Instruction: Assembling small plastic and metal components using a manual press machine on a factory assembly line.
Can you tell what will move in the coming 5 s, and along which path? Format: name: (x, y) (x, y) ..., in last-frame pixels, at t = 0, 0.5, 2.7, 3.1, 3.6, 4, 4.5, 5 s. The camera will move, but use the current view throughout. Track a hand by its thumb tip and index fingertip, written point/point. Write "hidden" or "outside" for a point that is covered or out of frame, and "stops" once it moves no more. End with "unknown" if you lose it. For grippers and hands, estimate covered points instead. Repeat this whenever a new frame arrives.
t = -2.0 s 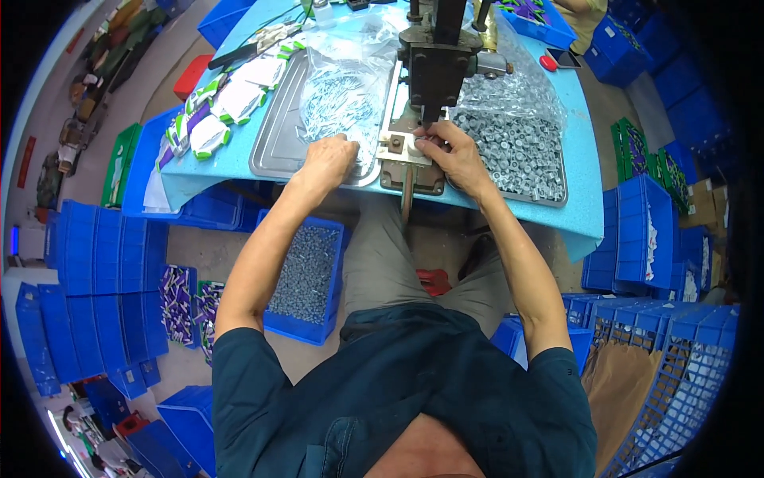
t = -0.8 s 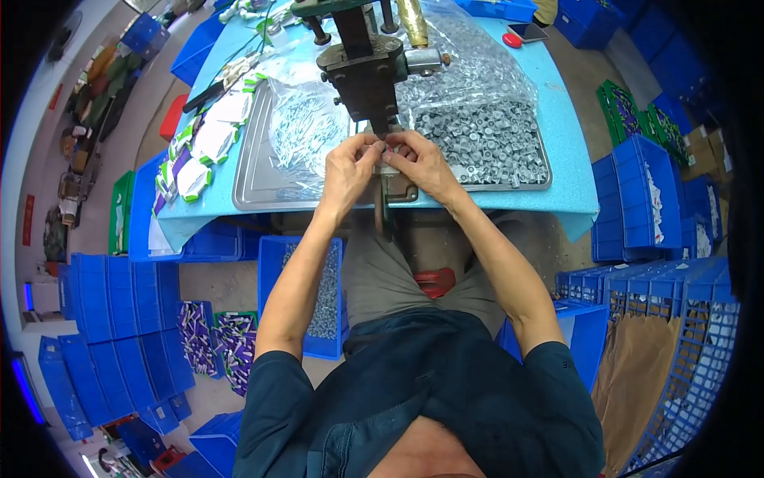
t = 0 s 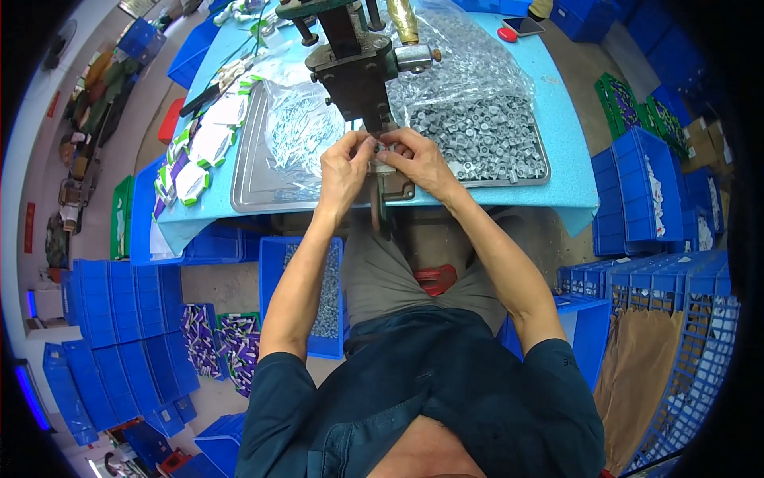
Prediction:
brass-colored press lever: (402, 19) (402, 19) (402, 19) (402, 19) (402, 19) (371, 31) (397, 24) (397, 24)
left hand: (371, 141)/(371, 144) (384, 145)/(377, 145) (325, 171)/(325, 170) (367, 148)/(370, 141) (379, 144)/(376, 141) (387, 144)/(381, 139) (351, 162)/(347, 160) (326, 170)/(319, 168)
right hand: (381, 156)/(383, 142) (402, 116)/(393, 112) (386, 151)/(381, 142) (383, 154)/(382, 141) (383, 154)/(383, 141) outside (470, 91)/(460, 93) (431, 156)/(427, 145)

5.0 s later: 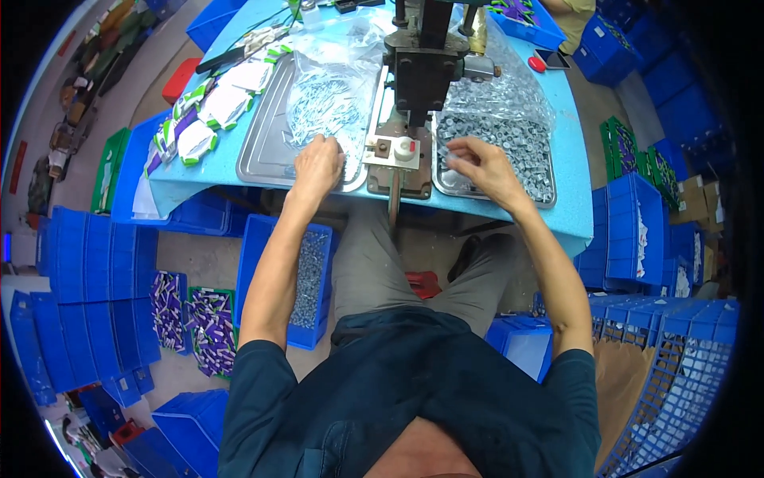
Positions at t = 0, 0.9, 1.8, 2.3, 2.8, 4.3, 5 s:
brass-colored press lever: (476, 32) (476, 32) (476, 32) (476, 32) (476, 32) (496, 35) (479, 33)
small gray plastic cap: (448, 154) (412, 140) hidden hidden hidden hidden hidden
small gray plastic cap: hidden hidden hidden (437, 142) (405, 141) (414, 138) hidden
left hand: (341, 155)/(334, 151) (408, 140)/(405, 138) (358, 163)/(355, 151) (336, 166)/(332, 162) (391, 146)/(386, 142) (395, 145)/(388, 142) (337, 161)/(331, 159)
right hand: (453, 162)/(450, 151) (423, 161)/(413, 146) (493, 133)/(491, 135) (439, 152)/(440, 139) (417, 165)/(406, 146) (551, 70)/(527, 66) (425, 142)/(429, 139)

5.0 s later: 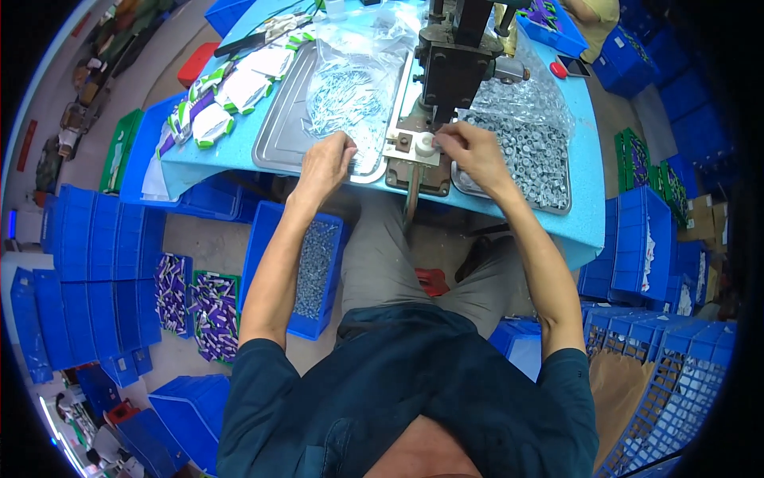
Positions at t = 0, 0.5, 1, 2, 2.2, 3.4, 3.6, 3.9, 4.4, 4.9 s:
brass-colored press lever: (507, 36) (507, 36) (507, 36) (564, 56) (507, 35) stops
left hand: (353, 153)/(347, 150) (365, 134)/(365, 129) (425, 132)/(420, 128) (432, 143)/(422, 136) (420, 145)/(413, 142) (388, 142)/(394, 137) (394, 132)/(396, 129) (401, 124)/(401, 123) (423, 131)/(421, 127) (427, 138)/(424, 135)
right hand: (444, 139)/(448, 136) (428, 148)/(430, 137) (424, 148)/(426, 134) (618, 46)/(568, 10) (511, 68)/(509, 72) (421, 147)/(422, 127) (422, 157)/(417, 131) (415, 158)/(414, 124) (429, 170)/(427, 143) (492, 73)/(472, 67)

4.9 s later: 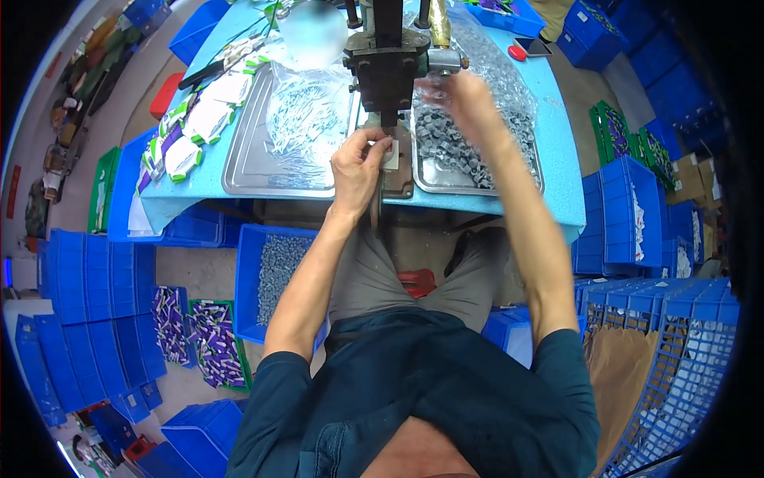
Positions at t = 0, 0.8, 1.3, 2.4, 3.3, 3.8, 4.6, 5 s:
brass-colored press lever: (438, 24) (404, 47) (426, 25) (426, 25) (426, 25) (426, 25) (433, 24) (434, 14)
left hand: (380, 144)/(377, 141) (383, 148)/(376, 142) (373, 148)/(368, 143) (309, 173)/(307, 162) (350, 163)/(345, 156) (361, 147)/(361, 146) (383, 145)/(374, 140) (387, 142)/(375, 139)
right hand: (431, 67)/(412, 65) (547, 22)/outside (459, 9)/(460, 25) (386, 147)/(387, 139) (373, 161)/(369, 147) (384, 160)/(378, 149) outside unknown

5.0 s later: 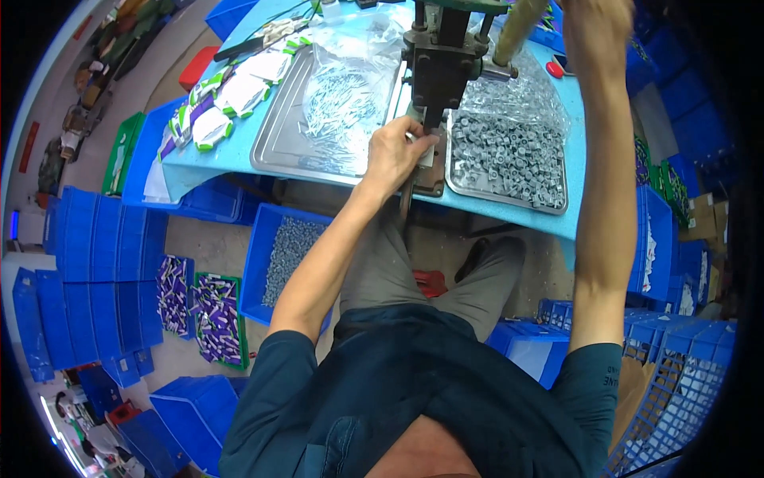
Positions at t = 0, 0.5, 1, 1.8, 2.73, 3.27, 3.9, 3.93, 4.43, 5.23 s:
brass-colored press lever: (516, 29) (496, 35) (496, 35) (496, 35) (528, 96) (499, 34) stops
left hand: (430, 138)/(418, 134) (354, 164)/(355, 159) (352, 150)/(349, 147) (419, 136)/(418, 136) (433, 144)/(423, 134) (359, 160)/(352, 148) (355, 153)/(352, 148) (356, 152)/(353, 149) (398, 128)/(400, 128) (417, 135)/(417, 132)

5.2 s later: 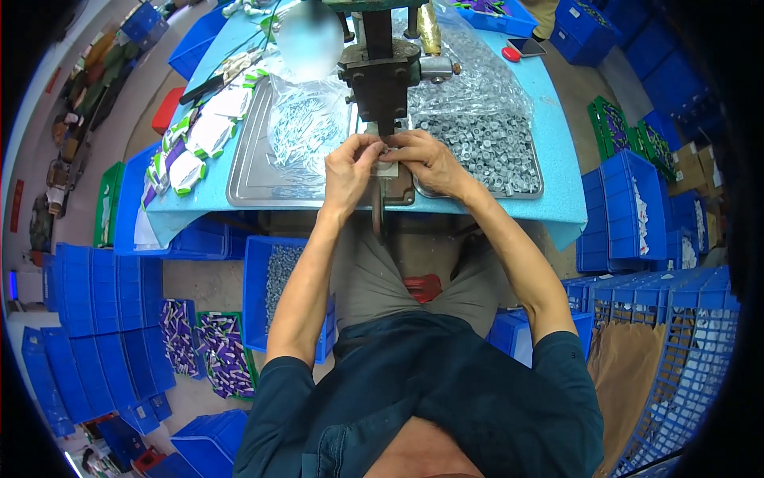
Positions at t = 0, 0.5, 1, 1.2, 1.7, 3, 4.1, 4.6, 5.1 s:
brass-colored press lever: (429, 29) (429, 29) (429, 29) (429, 29) (432, 27) (434, 29) (424, 28) (427, 28) (445, 30)
left hand: (379, 147)/(379, 143) (386, 147)/(383, 144) (387, 147)/(383, 145) (386, 150)/(380, 148) (378, 153)/(371, 152) (353, 147)/(352, 145) (380, 151)/(371, 149) (370, 157)/(363, 155) (333, 180)/(326, 177)
right hand: (408, 159)/(388, 155) (410, 161)/(389, 154) (425, 120)/(406, 115) outside outside (398, 171)/(385, 157) outside outside (426, 163)/(425, 159)

